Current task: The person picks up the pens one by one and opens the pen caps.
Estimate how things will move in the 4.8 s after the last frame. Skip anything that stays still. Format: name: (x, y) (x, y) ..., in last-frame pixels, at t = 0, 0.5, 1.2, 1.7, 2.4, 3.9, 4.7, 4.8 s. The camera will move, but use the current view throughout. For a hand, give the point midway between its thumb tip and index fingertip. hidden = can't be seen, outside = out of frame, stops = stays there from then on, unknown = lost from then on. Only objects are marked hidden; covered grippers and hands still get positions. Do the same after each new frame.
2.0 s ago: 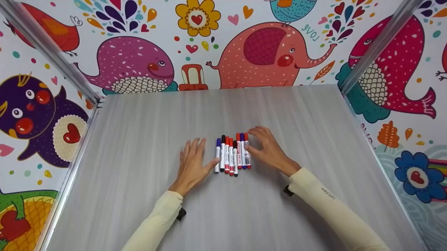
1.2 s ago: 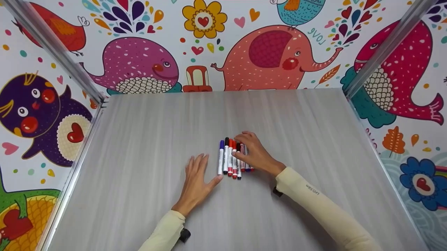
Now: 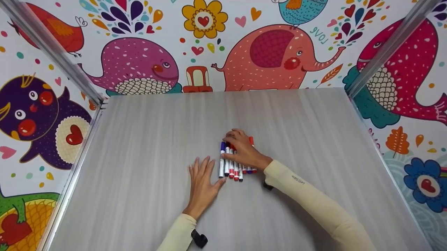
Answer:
white marker with blue tip: (222, 163) (222, 164) (219, 161) (221, 152) (227, 149) (237, 148) (240, 152) (240, 152)
blue marker cap: (223, 146) (223, 146) (225, 143) (230, 136) (245, 137) (257, 148) (260, 152) (259, 152)
left hand: (220, 173) (221, 174) (219, 172) (218, 162) (223, 156) (239, 151) (244, 156) (245, 156)
right hand: (221, 151) (221, 151) (221, 148) (230, 140) (246, 140) (254, 153) (251, 157) (251, 157)

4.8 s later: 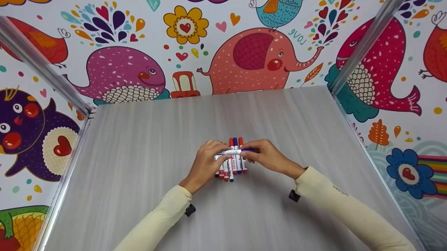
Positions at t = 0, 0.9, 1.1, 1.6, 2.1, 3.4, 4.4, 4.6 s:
white marker with blue tip: (227, 152) (227, 153) (227, 153) (226, 154) (225, 151) (208, 152) (195, 153) (193, 154)
blue marker cap: (246, 151) (243, 152) (243, 152) (243, 152) (248, 148) (253, 146) (267, 146) (270, 146)
left hand: (232, 156) (228, 157) (228, 157) (228, 157) (224, 156) (209, 156) (194, 158) (192, 158)
right hand: (239, 156) (236, 158) (236, 158) (235, 159) (240, 153) (249, 152) (264, 151) (268, 151)

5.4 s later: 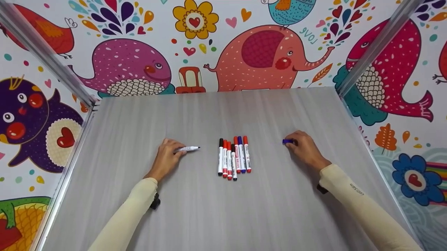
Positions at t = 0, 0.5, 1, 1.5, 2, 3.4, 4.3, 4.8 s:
white marker with blue tip: (186, 149) (183, 145) (182, 141) stops
left hand: (186, 152) (181, 148) (181, 144) (180, 142) (179, 141) (212, 166) (221, 170) (221, 171)
right hand: (286, 145) (292, 140) (291, 137) (290, 135) (281, 133) (230, 146) (220, 147) (220, 147)

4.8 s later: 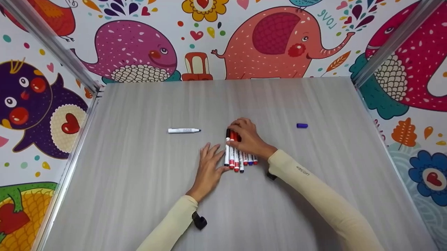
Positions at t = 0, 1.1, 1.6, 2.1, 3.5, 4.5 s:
white marker with black tip: (227, 152) (229, 144) (229, 144) (234, 144) (241, 148) (241, 152)
black marker cap: (228, 133) (244, 129) (250, 138) (255, 143) (260, 148) (254, 152)
left hand: (228, 163) (224, 152) (231, 149) (237, 148) (241, 152) (239, 155)
right hand: (227, 138) (246, 130) (252, 141) (255, 148) (250, 154) (249, 159)

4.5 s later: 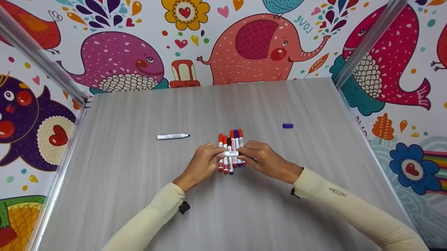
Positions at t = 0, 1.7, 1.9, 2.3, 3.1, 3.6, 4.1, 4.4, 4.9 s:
white marker with black tip: (229, 154) (228, 153) (221, 149) (208, 142) (182, 147) (171, 145) (171, 144) stops
black marker cap: (241, 153) (242, 152) (261, 138) (263, 140) (280, 141) (290, 138) (289, 133) stops
right hand: (237, 160) (240, 158) (254, 145) (260, 145) (281, 146) (290, 143) (290, 137) stops

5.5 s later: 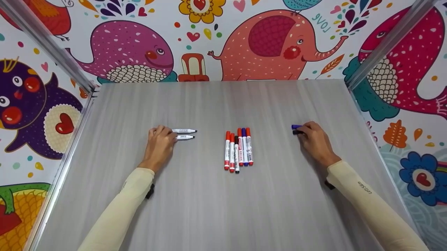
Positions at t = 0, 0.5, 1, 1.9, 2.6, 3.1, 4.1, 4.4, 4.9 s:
left hand: (176, 140) (177, 140) (184, 144) (203, 157) (218, 165) (225, 165) stops
right hand: (299, 135) (299, 136) (294, 135) (265, 137) (250, 137) (238, 139) (228, 140) stops

